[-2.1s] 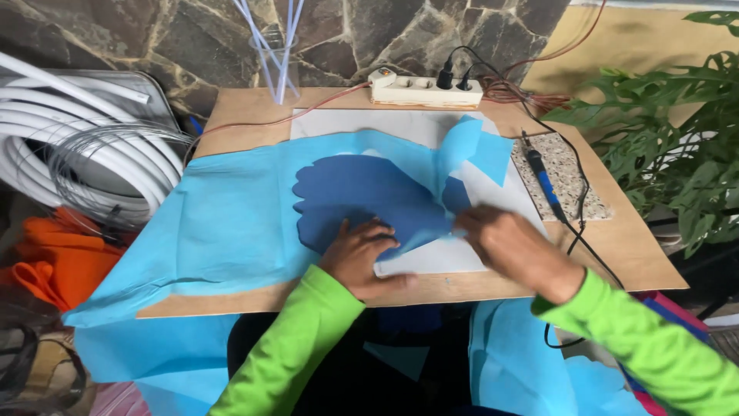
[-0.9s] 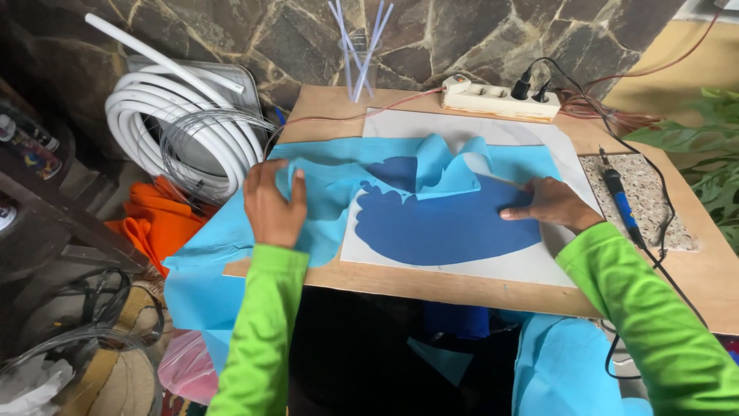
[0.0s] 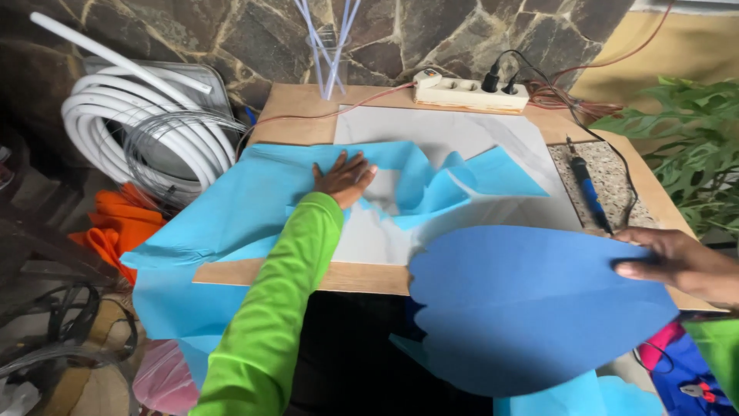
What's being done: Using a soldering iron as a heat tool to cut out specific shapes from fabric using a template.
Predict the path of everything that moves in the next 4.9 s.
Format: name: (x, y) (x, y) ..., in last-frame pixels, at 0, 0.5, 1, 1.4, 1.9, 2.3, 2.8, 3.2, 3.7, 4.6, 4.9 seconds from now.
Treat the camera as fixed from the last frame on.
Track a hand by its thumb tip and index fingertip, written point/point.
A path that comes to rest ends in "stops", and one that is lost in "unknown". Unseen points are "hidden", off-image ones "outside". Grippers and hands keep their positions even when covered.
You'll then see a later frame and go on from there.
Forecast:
dark blue scalloped petal template: (531, 306) (518, 270) (497, 277) (490, 278) (470, 260) (460, 250) (456, 256) (469, 284) (565, 351) (455, 195) (455, 195)
light blue fabric petal cutout: hidden hidden hidden hidden hidden (472, 352) (450, 347) (431, 343) (351, 308) (394, 390) outside
left hand: (375, 170)/(370, 162) (357, 211)/(365, 177) (411, 290)/(396, 259) (408, 288)/(394, 260) (387, 294)/(392, 260) (448, 340)/(428, 291) (471, 358)/(446, 301) (440, 334)/(449, 336) (253, 337)/(259, 318) outside outside
right hand: (615, 269)/(601, 253) (646, 300)/(649, 292) (610, 328)/(620, 327) (593, 335)/(600, 331) (558, 337)/(569, 327) (520, 323)/(515, 335) (509, 333)/(509, 319) (537, 402)/(531, 363) (694, 413)/(676, 396) outside outside/(602, 412)

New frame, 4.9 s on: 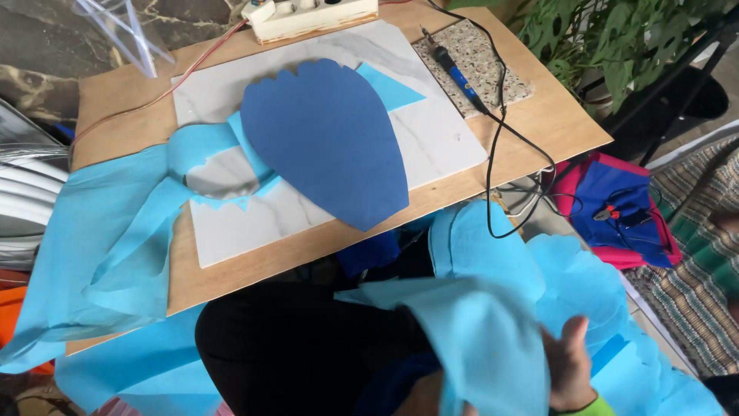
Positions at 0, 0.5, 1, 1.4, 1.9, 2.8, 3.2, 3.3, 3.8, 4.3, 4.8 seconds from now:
dark blue scalloped petal template: (329, 139) (329, 139) (329, 139) (329, 139) (329, 139) (329, 139) (336, 160) (340, 167) (454, 4) (219, 226) (246, 221)
large light blue fabric sheet: (110, 237) (110, 237) (110, 237) (110, 237) (110, 237) (110, 237) (109, 242) (115, 237) (193, 183) (119, 302) (134, 270)
light blue fabric petal cutout: (479, 341) (499, 324) (517, 292) (508, 273) (506, 277) (458, 269) stops
left hand: (446, 407)/(441, 410) (450, 300)/(451, 282) (469, 256)/(457, 224) (447, 250)/(448, 234) (470, 261)/(456, 235) (83, 331)/(19, 333) (164, 287)/(157, 324) (154, 260)/(156, 304) (340, 135)/(330, 140) (399, 234)/(391, 213) (159, 334)/(168, 330)
right hand: (569, 301)/(519, 297) (531, 323)/(527, 298) (551, 283)/(553, 261) (537, 260)/(540, 256) (532, 272)/(540, 260) (383, 271)/(366, 229) (393, 257)/(356, 220) (411, 242)/(367, 223) (488, 103)/(481, 113) (343, 198)/(285, 217) (348, 187)/(297, 210)

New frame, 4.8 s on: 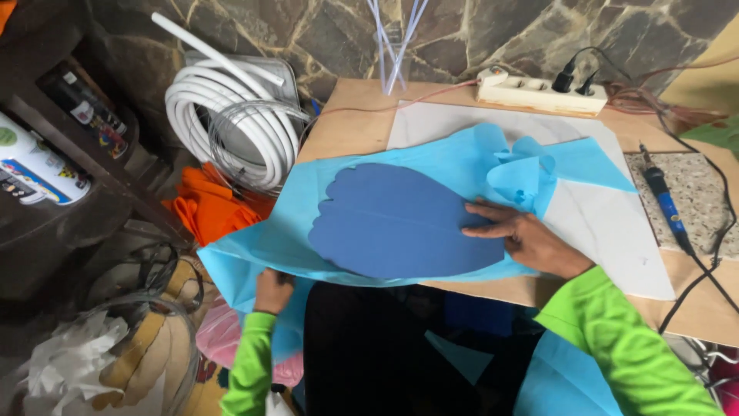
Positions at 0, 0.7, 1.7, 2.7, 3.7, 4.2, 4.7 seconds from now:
dark blue scalloped petal template: (398, 222) (424, 206) (439, 187) (440, 183) (430, 190) (428, 195) (430, 199)
large light blue fabric sheet: (294, 214) (311, 171) (320, 170) (320, 171) (327, 171) (330, 170) (323, 156)
left hand: (293, 267)/(298, 268) (263, 209)/(269, 205) (347, 236)/(359, 218) (349, 213)/(351, 230) (484, 232)/(488, 201) (488, 212)/(484, 182) (372, 183)/(349, 168)
right hand: (513, 238)/(462, 233) (535, 238)/(482, 227) (544, 215)/(492, 201) (543, 215)/(493, 201) (542, 219)/(508, 184) (547, 213)/(539, 180) (546, 210)/(532, 188)

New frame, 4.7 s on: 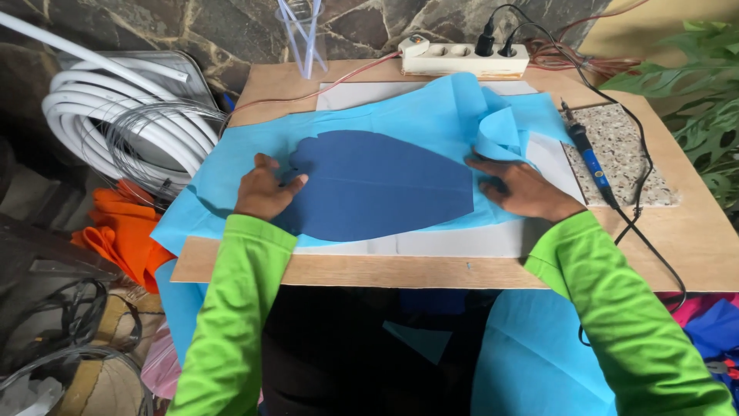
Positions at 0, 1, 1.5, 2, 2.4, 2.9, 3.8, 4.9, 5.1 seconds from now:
dark blue scalloped petal template: (375, 185) (385, 169) (388, 171) (380, 172) (382, 176) (376, 180) (386, 184) stops
large light blue fabric sheet: (237, 162) (245, 170) (240, 174) (239, 177) (239, 177) (239, 177) (242, 173) (246, 179) (245, 180)
left hand: (304, 181)/(277, 169) (308, 169)/(312, 163) (311, 175)/(315, 169) (313, 177)/(317, 171) (320, 196)/(316, 180) (320, 200)/(318, 185) (317, 234)/(300, 182) (334, 261)/(320, 240) (345, 269)/(330, 232)
right hand: (483, 187)/(468, 164) (493, 196)/(479, 149) (486, 176)/(467, 145) (415, 178)/(398, 160) (418, 185)/(401, 168) (426, 202)/(405, 181) (427, 206)/(412, 185) stops

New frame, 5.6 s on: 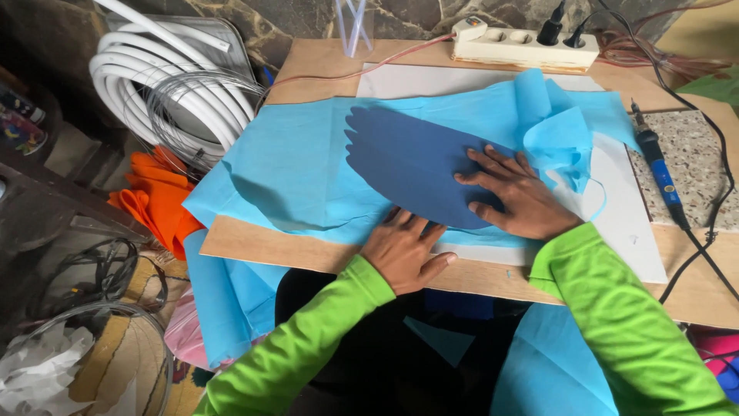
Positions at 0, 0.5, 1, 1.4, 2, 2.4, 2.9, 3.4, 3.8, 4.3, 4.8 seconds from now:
dark blue scalloped petal template: (427, 165) (419, 179) (421, 179) (423, 181) (423, 180) (420, 181) (419, 181) (418, 180) (420, 180) (423, 181) (427, 181)
left hand: (450, 258)/(443, 223) (448, 287)/(439, 244) (460, 283)/(443, 246) (471, 280)/(442, 236) (439, 282)/(394, 235) (396, 264)/(354, 224) (355, 274)/(344, 235) (335, 275)/(341, 242) (323, 281)/(340, 244) (374, 175)/(369, 158) (486, 217)/(489, 173)
right hand: (472, 205)/(458, 181) (473, 207)/(457, 183) (474, 210)/(458, 184) (475, 210)/(459, 185) (471, 209)/(459, 185) (470, 210)/(458, 184) (470, 210)/(457, 186) (469, 210)/(456, 186) (468, 216)/(456, 185) (464, 214)/(460, 186) (521, 169)/(504, 149)

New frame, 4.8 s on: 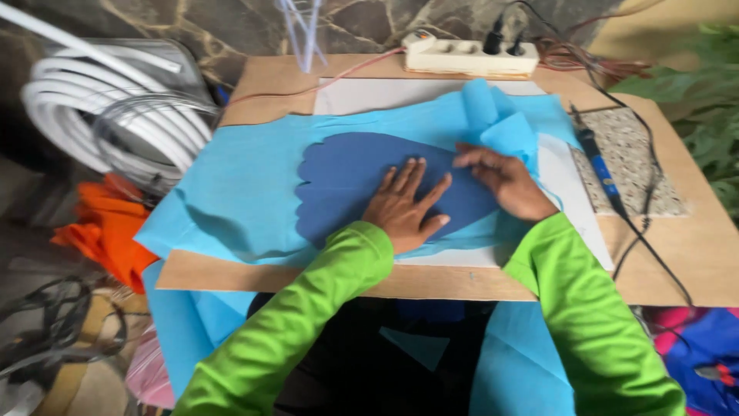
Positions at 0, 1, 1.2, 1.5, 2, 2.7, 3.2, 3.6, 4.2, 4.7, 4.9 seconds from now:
left hand: (446, 221)/(445, 178) (452, 245)/(456, 192) (451, 247)/(456, 192) (451, 249)/(454, 188) (440, 248)/(452, 190) (436, 249)/(451, 197) (408, 233)/(413, 204) (361, 248)/(368, 207) (385, 233)/(385, 196) (393, 241)/(390, 200) (393, 242)/(389, 201)
right hand: (473, 172)/(456, 154) (502, 154)/(490, 140) (498, 157)/(486, 143) (497, 158)/(487, 144) (497, 158)/(487, 142) (510, 141)/(501, 128) (421, 201)/(408, 177) (419, 220)/(405, 202) (381, 265)/(388, 268) (387, 263)/(394, 267) (413, 264)/(414, 256)

